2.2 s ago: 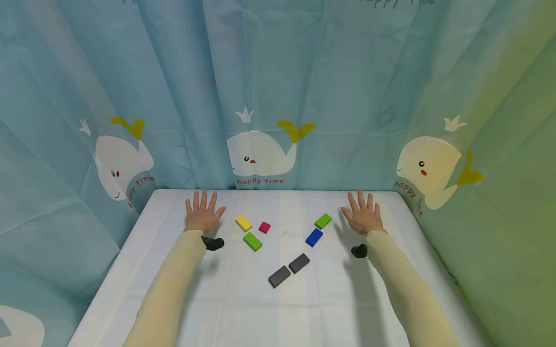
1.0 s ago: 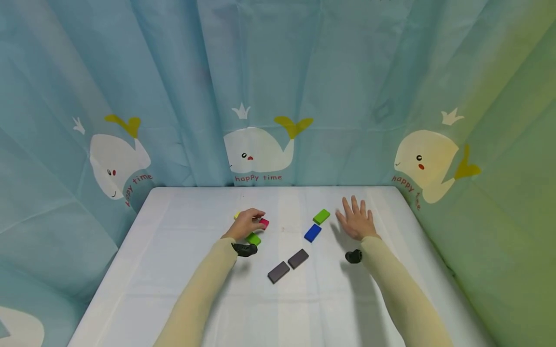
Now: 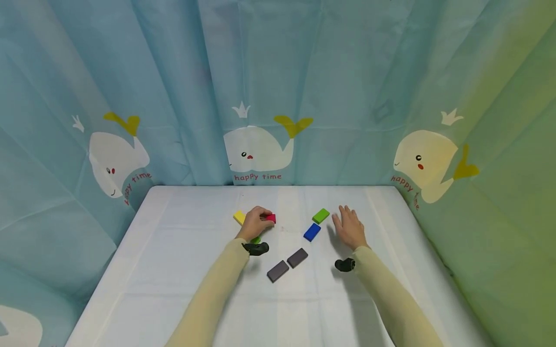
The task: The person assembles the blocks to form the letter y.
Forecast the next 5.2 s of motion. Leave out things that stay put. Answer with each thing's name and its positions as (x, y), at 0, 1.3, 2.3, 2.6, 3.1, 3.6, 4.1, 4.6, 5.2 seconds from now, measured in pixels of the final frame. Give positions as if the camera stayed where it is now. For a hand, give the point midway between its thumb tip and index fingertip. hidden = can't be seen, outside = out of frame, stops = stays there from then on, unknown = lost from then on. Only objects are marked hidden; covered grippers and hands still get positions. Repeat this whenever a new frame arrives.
small red square block: (271, 219) (295, 221) stops
blue rectangular block: (312, 231) (312, 231) (312, 229) (317, 223) (313, 217) (309, 219) stops
left hand: (284, 219) (309, 222) stops
right hand: (349, 211) (331, 226) (320, 228) (326, 222) (321, 216) (318, 217) stops

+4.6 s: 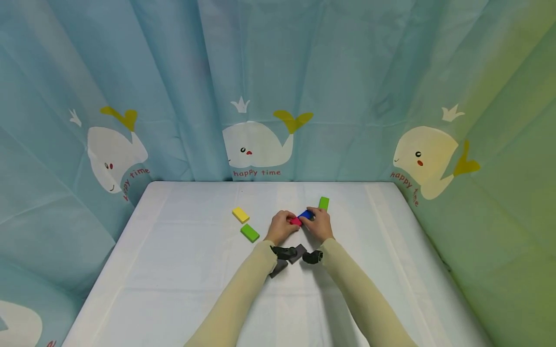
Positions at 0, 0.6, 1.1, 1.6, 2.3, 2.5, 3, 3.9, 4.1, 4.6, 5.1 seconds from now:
right hand: (315, 213) (315, 213) (320, 209) (341, 199) (334, 202) (331, 204) (328, 204) stops

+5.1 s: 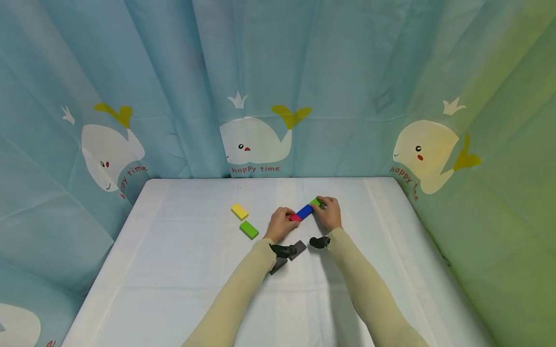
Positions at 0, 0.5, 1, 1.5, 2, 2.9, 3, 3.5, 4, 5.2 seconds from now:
yellow rectangular block: (240, 211) (240, 211) (240, 211) (240, 211) (240, 211) (244, 211) (244, 211) (246, 210) (262, 204) (285, 208)
left hand: (308, 219) (308, 219) (308, 218) (270, 200) (249, 209) (256, 211) (256, 212) (258, 211) (274, 203) (296, 207)
right hand: (326, 202) (325, 202) (326, 201) (318, 208) (313, 213) stops

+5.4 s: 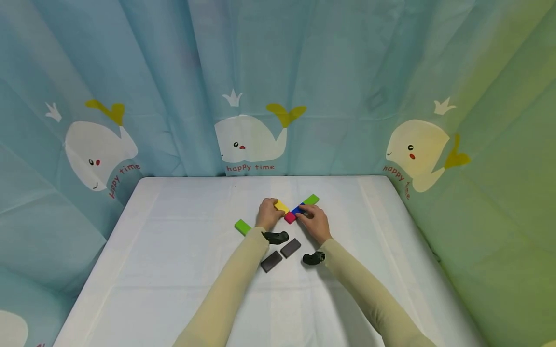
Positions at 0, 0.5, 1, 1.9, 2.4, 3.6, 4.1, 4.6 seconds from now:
green rectangular block: (242, 227) (242, 227) (242, 227) (242, 227) (242, 227) (245, 227) (246, 224) (257, 208)
left hand: (291, 206) (292, 207) (292, 207) (292, 207) (292, 206) (258, 225) (259, 222) (270, 206)

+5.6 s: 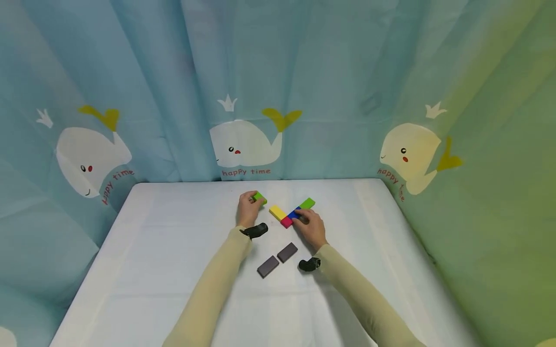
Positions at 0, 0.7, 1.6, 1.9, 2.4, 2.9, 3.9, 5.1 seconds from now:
left hand: (271, 195) (273, 200) (278, 202) (278, 202) (278, 202) (278, 202) (276, 202) (299, 248)

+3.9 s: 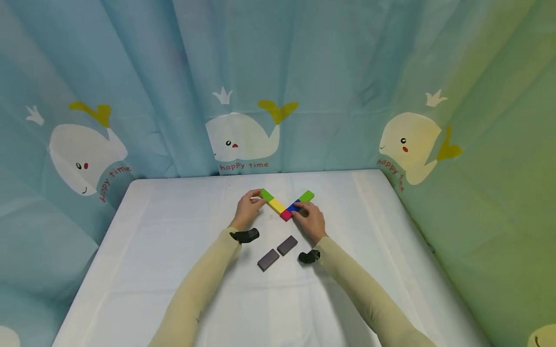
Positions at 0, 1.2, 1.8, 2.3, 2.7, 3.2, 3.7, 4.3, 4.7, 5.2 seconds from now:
dark gray rectangular block: (288, 245) (288, 245) (283, 242) (274, 240) (276, 240) (274, 225) (276, 224) stops
left hand: (275, 196) (299, 241) (292, 237) (284, 237) (287, 240) (287, 224) stops

